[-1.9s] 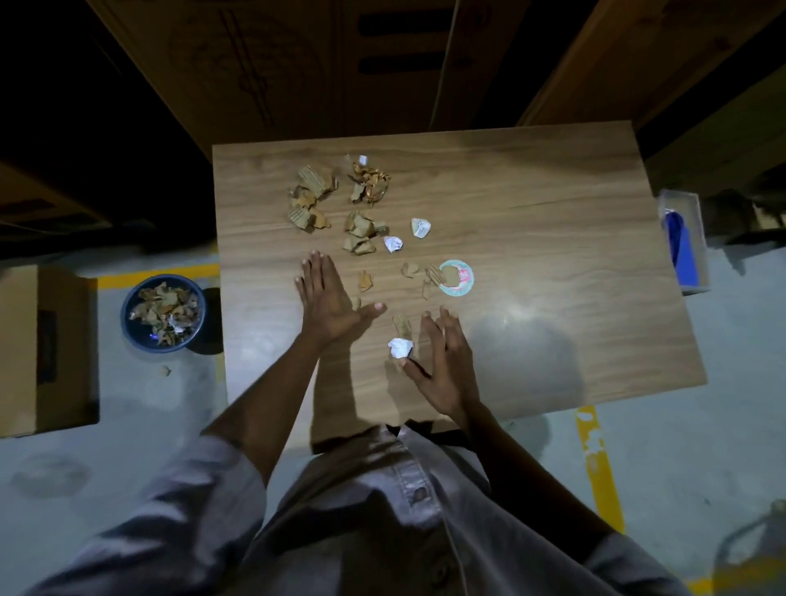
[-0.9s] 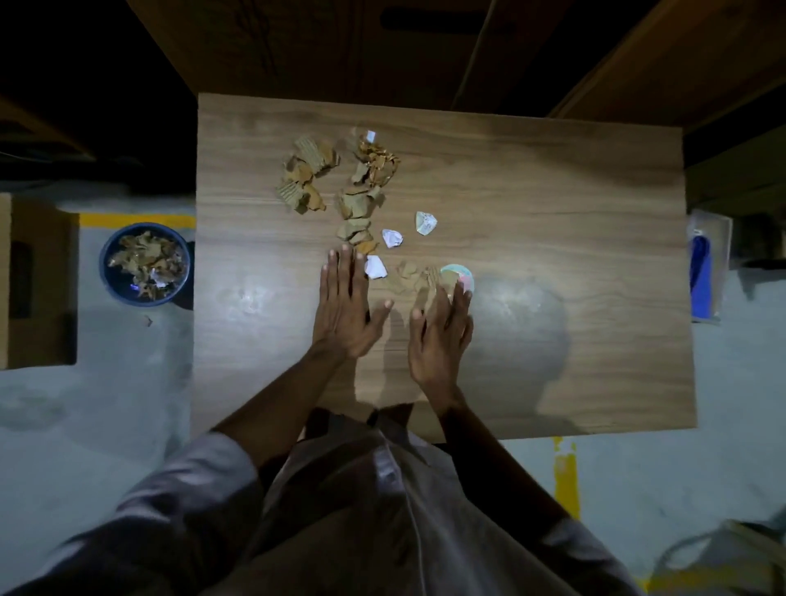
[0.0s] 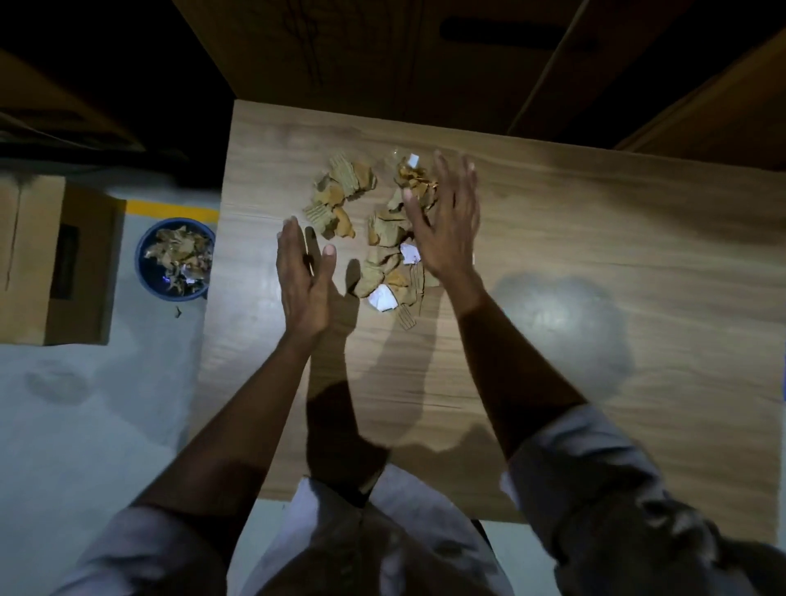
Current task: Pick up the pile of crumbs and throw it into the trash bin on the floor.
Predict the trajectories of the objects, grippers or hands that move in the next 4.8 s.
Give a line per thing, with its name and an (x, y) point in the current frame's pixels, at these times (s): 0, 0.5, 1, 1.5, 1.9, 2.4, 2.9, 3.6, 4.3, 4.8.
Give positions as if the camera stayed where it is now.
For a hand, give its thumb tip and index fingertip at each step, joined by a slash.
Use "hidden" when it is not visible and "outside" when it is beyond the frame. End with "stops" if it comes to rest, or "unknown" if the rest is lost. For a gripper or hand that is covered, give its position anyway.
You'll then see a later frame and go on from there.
pile of cardboard and paper scraps: (386, 236) (389, 266) (397, 274) (373, 274) (375, 280) (348, 297) (474, 284) (486, 313) (449, 284) (429, 308)
left hand: (329, 247)/(294, 223) (368, 190)/(349, 148) (353, 262)/(339, 229) (377, 260)/(364, 235) (359, 264)/(363, 278) (334, 329)/(310, 313) (438, 327)/(398, 262) (413, 306)/(403, 301) (409, 320)/(392, 330) (381, 333)/(376, 357)
right hand: (407, 193)/(440, 157) (420, 231)/(421, 208) (418, 291)/(462, 238) (348, 318)/(388, 226) (360, 269)/(358, 249) (340, 264)/(351, 273) (467, 273)/(456, 282) (475, 297)/(466, 326) (442, 273)/(457, 276) (428, 302)/(437, 300)

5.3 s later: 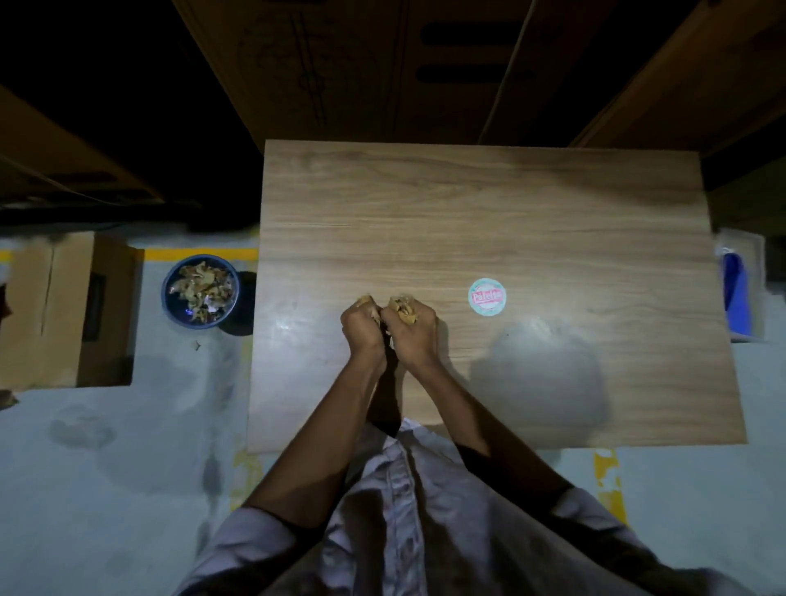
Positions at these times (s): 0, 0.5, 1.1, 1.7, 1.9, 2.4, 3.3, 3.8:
pile of cardboard and paper scraps: (395, 311) (425, 337) (483, 370) (483, 413) (463, 418) (456, 394) (485, 354) (501, 367)
left hand: (379, 322)/(372, 319) (412, 333)/(432, 345) (467, 343)/(487, 349) (446, 382)/(480, 397) (436, 388)/(462, 396) (421, 381)/(461, 390) (435, 347)/(420, 323) (410, 367)/(420, 344)
right hand: (388, 318)/(391, 323) (411, 326)/(404, 328) (470, 361)/(452, 355) (457, 412)/(459, 420) (443, 414)/(443, 425) (435, 391)/(440, 407) (466, 352)/(469, 359) (477, 371)/(487, 381)

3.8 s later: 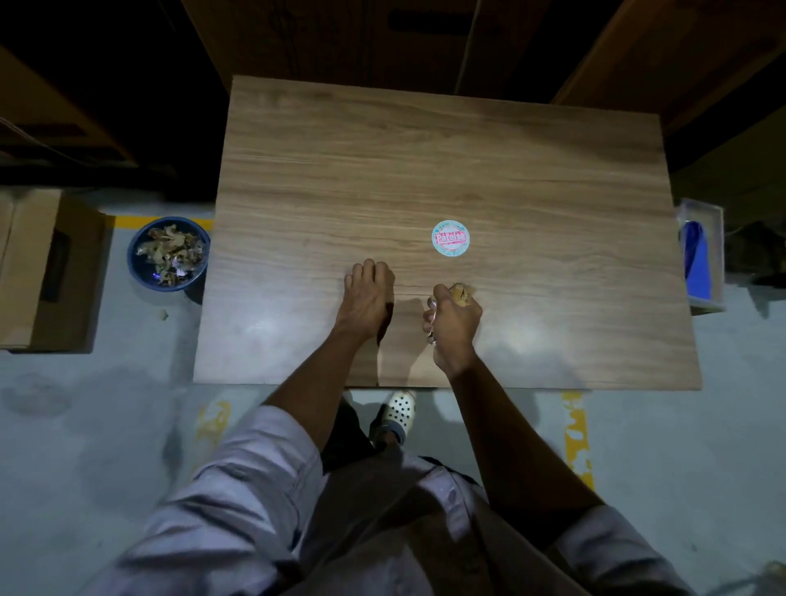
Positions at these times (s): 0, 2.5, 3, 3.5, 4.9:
pile of cardboard and paper scraps: (458, 297) (386, 230) (123, 233) (57, 221) (174, 252)
left hand: (369, 302)/(380, 281) (363, 236)/(382, 235) (60, 244)/(90, 245) (9, 213)/(25, 201) (182, 274)/(163, 248)
right hand: (433, 297)/(441, 302) (350, 242)/(363, 250) unknown

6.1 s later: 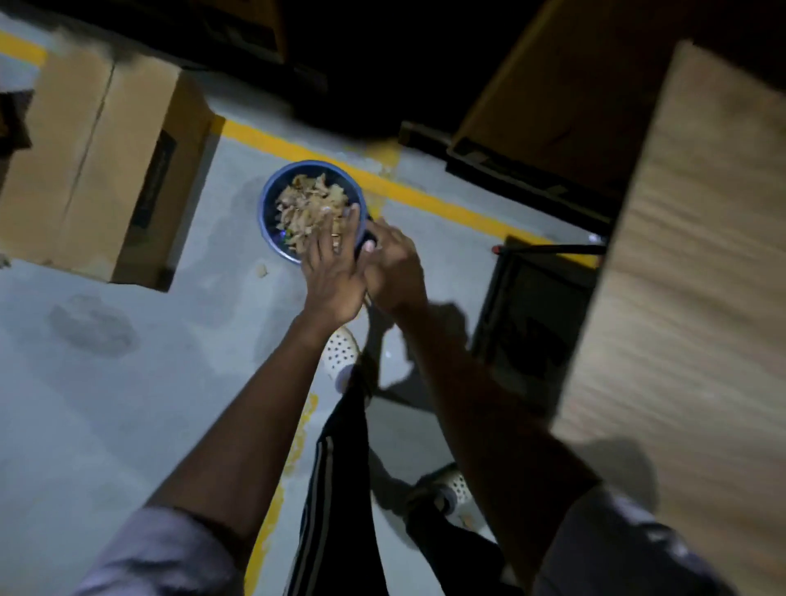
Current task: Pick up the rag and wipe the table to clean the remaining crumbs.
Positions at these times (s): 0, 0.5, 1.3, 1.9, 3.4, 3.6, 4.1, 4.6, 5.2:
left hand: (366, 245)/(352, 213) (785, 571)/(752, 480) outside outside outside outside outside outside outside
right hand: (366, 247)/(363, 239) outside outside outside outside outside outside outside outside

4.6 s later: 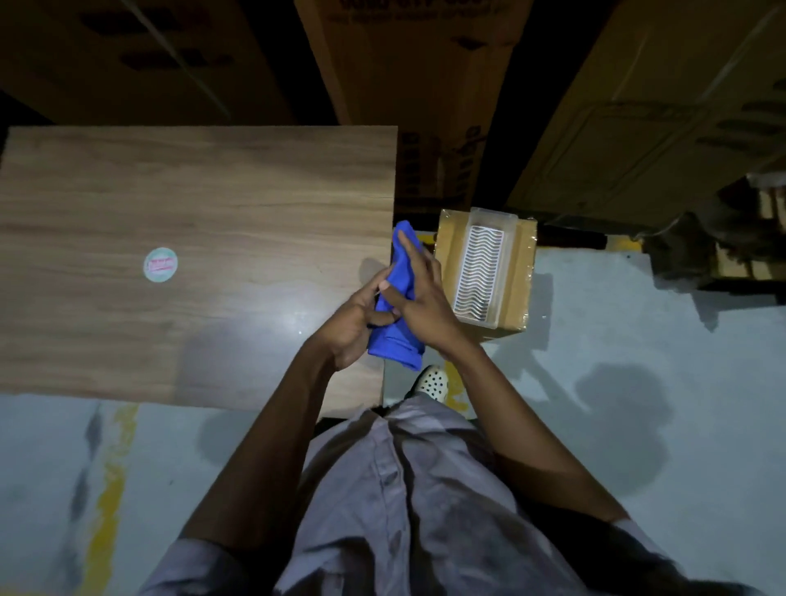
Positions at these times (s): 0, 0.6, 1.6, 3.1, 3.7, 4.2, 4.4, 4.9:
blue rag: (400, 297) (363, 333) (351, 356) (267, 360) (332, 334) (303, 367) (326, 356) (303, 308)
left hand: (393, 322)/(404, 271) (287, 342)/(303, 334) (284, 363)/(274, 324) (239, 356)/(232, 323) (255, 353)/(245, 319) (247, 332)/(249, 308) (257, 326)/(254, 298) (254, 324)/(254, 298)
right hand: (380, 284)/(399, 232) (353, 338)/(375, 287) (323, 348)/(348, 319) (241, 365)/(255, 329) (304, 326)/(335, 301) (281, 361)/(302, 333) (304, 346)/(330, 322) (275, 303)/(298, 274)

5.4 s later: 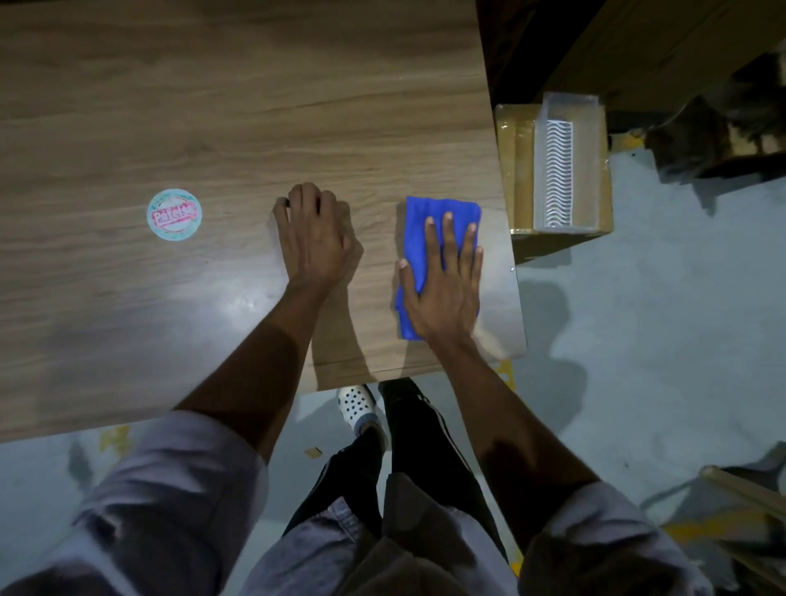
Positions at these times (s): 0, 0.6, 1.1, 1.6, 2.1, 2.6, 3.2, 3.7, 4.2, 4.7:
blue rag: (436, 267) (404, 189) (428, 233) (356, 144) (438, 190) (385, 96) (438, 92) (358, 56) (431, 50) (333, 34)
left hand: (332, 230)/(324, 211) (335, 193)/(327, 163) (345, 195)/(325, 162) (320, 183)/(301, 156) (339, 168)/(314, 150) (346, 138)/(325, 109) (352, 131)/(324, 92) (331, 105)/(306, 63) (330, 106)/(304, 62) (316, 96)/(291, 65)
right hand: (409, 260)/(440, 222) (366, 186)/(396, 144) (400, 227)/(428, 186) (324, 144)/(350, 102) (412, 185)/(447, 149) (351, 90)/(377, 45) (403, 86)/(434, 45) (322, 62)/(346, 7) (392, 48)/(425, 1) (302, 52)/outside

